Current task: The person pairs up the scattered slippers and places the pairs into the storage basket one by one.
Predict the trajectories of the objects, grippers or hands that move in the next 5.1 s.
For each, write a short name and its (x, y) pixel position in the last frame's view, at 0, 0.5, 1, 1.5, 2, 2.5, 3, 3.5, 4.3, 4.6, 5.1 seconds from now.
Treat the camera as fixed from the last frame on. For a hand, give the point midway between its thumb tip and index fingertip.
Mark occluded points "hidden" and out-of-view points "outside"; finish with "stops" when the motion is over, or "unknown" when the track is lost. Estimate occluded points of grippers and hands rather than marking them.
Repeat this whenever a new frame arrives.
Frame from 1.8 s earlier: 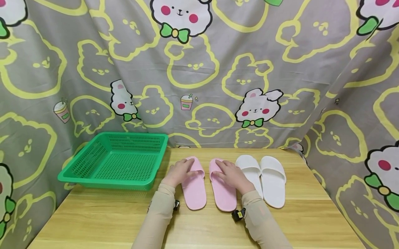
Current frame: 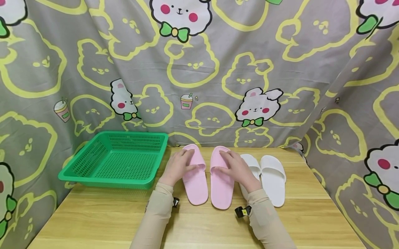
pink slipper: (195, 175) (194, 173) (194, 171) (194, 170) (195, 169) (194, 168) (194, 166) (195, 163) (196, 161) stops
pink slipper: (222, 178) (223, 176) (224, 174) (227, 172) (229, 171) (232, 168) (236, 167) (237, 164) (237, 161) stops
left hand: (196, 159) (196, 157) (196, 156) (196, 156) (195, 155) (194, 154) (192, 153) (190, 150) stops
right hand: (218, 161) (220, 159) (223, 158) (226, 156) (229, 154) (234, 152) (239, 150) (242, 149) (245, 148) stops

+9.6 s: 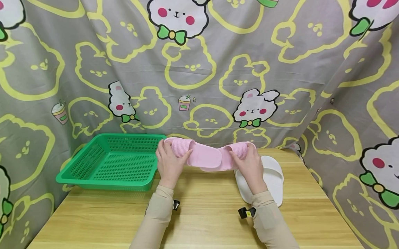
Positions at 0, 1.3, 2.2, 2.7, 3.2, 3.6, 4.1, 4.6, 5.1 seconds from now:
pink slipper: (195, 154) (199, 155) (201, 157) (202, 157) (206, 157) (207, 157) stops
pink slipper: (229, 156) (229, 156) (228, 155) (228, 155) (232, 155) (235, 155) stops
left hand: (181, 147) (186, 150) (188, 151) (191, 149) (196, 152) (199, 155) (201, 159) stops

